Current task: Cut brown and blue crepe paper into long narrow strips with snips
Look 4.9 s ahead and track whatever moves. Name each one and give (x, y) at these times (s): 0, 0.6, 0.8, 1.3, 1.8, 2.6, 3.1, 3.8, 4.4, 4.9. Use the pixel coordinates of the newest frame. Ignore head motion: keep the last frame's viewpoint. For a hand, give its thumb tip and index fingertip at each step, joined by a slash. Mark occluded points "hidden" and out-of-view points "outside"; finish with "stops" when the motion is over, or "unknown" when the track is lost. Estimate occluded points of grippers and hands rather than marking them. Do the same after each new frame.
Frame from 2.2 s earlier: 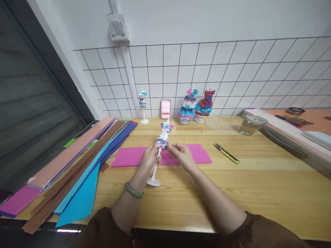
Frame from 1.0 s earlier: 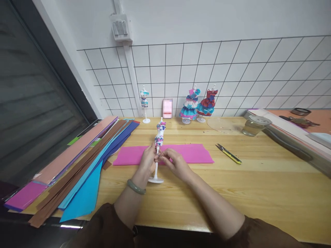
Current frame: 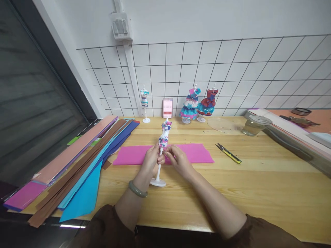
mini dress form with white and purple floral bodice: (164, 139) (164, 140) (165, 140) (166, 141) (165, 141) (163, 140) (170, 143) (165, 142) (157, 138) (157, 139)
yellow and black snips: (229, 154) (229, 154) (229, 154) (229, 154) (229, 154) (229, 154) (229, 154) (229, 154) (225, 152) (222, 150)
left hand: (161, 143)/(162, 148) (168, 150)/(165, 148) (169, 152)/(166, 150) (168, 152)/(165, 151) (168, 153)/(166, 151) (165, 151)/(164, 150) (165, 147)/(167, 148) (164, 147)/(165, 148) (154, 139)/(157, 149) (157, 140)/(159, 147)
right hand: (167, 151)/(166, 155) (166, 151)/(163, 149) (168, 149)/(165, 151) (167, 153)/(164, 154) (168, 150)/(165, 151) (168, 150)/(166, 150) (170, 152)/(169, 158) (168, 151)/(165, 157) (200, 139)/(195, 132) (230, 159)/(226, 159)

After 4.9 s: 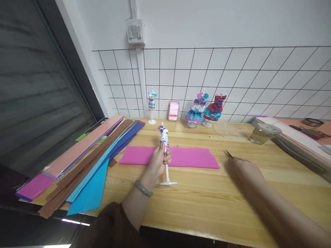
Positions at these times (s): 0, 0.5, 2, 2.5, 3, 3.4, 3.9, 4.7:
mini dress form with white and purple floral bodice: (165, 141) (167, 140) (170, 139) (165, 136) (169, 138) (182, 144) stops
yellow and black snips: (230, 156) (183, 146) (226, 149) (226, 151) (226, 146) (216, 139) (216, 134) (214, 144)
left hand: (165, 142)/(167, 149) (173, 147)/(171, 150) (166, 143)/(170, 150) (170, 146)/(167, 145) (175, 148)/(170, 152) (180, 151)/(178, 158) (177, 149)/(185, 158) (181, 151)/(178, 154)
right hand: (236, 166)/(232, 166) (185, 148)/(181, 153) (224, 153)/(225, 154) (228, 158)/(227, 156) (219, 148)/(218, 148) (201, 138)/(199, 142) (204, 133)/(202, 141) (201, 141)/(204, 150)

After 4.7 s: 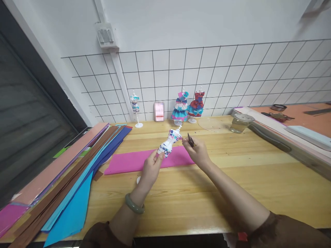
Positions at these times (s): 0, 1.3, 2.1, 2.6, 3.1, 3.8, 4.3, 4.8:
mini dress form with white and purple floral bodice: (168, 145) (146, 140) (133, 142) (132, 146) (137, 122) (144, 120) stops
yellow and black snips: (191, 141) (200, 142) (218, 151) stops
bright pink crepe paper sheet: (164, 159) (164, 159) (164, 159) (164, 159) (164, 159) (160, 158) (147, 168) (118, 192)
left hand: (165, 153)/(164, 155) (144, 145)/(153, 147) (141, 148)/(139, 148) (140, 151)/(139, 151) (146, 131)/(144, 130) (150, 130)/(149, 126) (134, 141)/(128, 134) (150, 240)/(150, 186)
right hand: (183, 139)/(187, 148) (194, 143)/(195, 146) (177, 167)/(172, 169) (169, 167)/(163, 171) (209, 193)/(209, 197) (179, 166)/(174, 163) unknown

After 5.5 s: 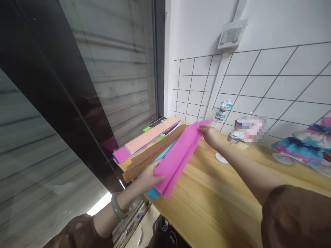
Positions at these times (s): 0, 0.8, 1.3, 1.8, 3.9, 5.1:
bright pink crepe paper sheet: (181, 155) (192, 167) (192, 166) (193, 165) (164, 143) (164, 143)
brown crepe paper sheet: (154, 152) (155, 146) (156, 150) (146, 137) outside outside
left hand: (168, 177)/(168, 161) (145, 140)/(148, 141) (158, 153)/(154, 151) (155, 130)/(154, 132) (197, 153)/(194, 142) (197, 215)/(201, 200)
right hand: (204, 133)/(197, 130) (186, 167)/(184, 159) (182, 169)/(177, 164) (189, 172)/(184, 167) (261, 185)/(258, 184) unknown

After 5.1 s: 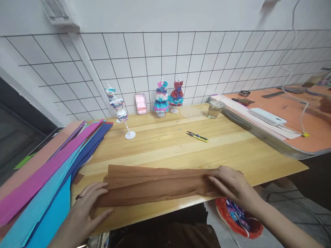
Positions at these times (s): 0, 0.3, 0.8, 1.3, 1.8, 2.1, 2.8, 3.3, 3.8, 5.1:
brown crepe paper sheet: (165, 185) (173, 197) (173, 192) (154, 172) (153, 166) (149, 154) (151, 163) (149, 153) (150, 160) (151, 157)
left hand: (109, 206)/(109, 191) (128, 190)/(130, 171) (124, 179)/(122, 180) (127, 162)/(128, 158) (117, 149)/(118, 150) (106, 137)/(110, 131) (104, 197)/(114, 196) (114, 185)/(121, 184) (96, 196)/(103, 194) (93, 179)/(91, 180)
right hand: (213, 180)/(207, 177) (203, 180)/(198, 174) (199, 179)/(199, 184) (167, 159)/(167, 163) (154, 154)/(154, 157) (151, 130)/(149, 132) (173, 173)/(172, 174) (171, 153)/(169, 154) (199, 166)/(195, 166) (200, 161)/(199, 162)

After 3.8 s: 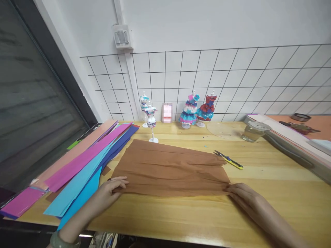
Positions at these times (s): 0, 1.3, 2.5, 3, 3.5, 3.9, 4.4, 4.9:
brown crepe paper sheet: (171, 171) (172, 169) (169, 166) (166, 161) (167, 167) (170, 168) (170, 169) (172, 170)
left hand: (119, 192)/(125, 192) (120, 175)/(117, 175) (125, 178)/(123, 178) (124, 178)/(122, 179) (127, 207)/(120, 207) (171, 183)/(174, 181) (176, 201)/(178, 182) (140, 199)/(141, 181)

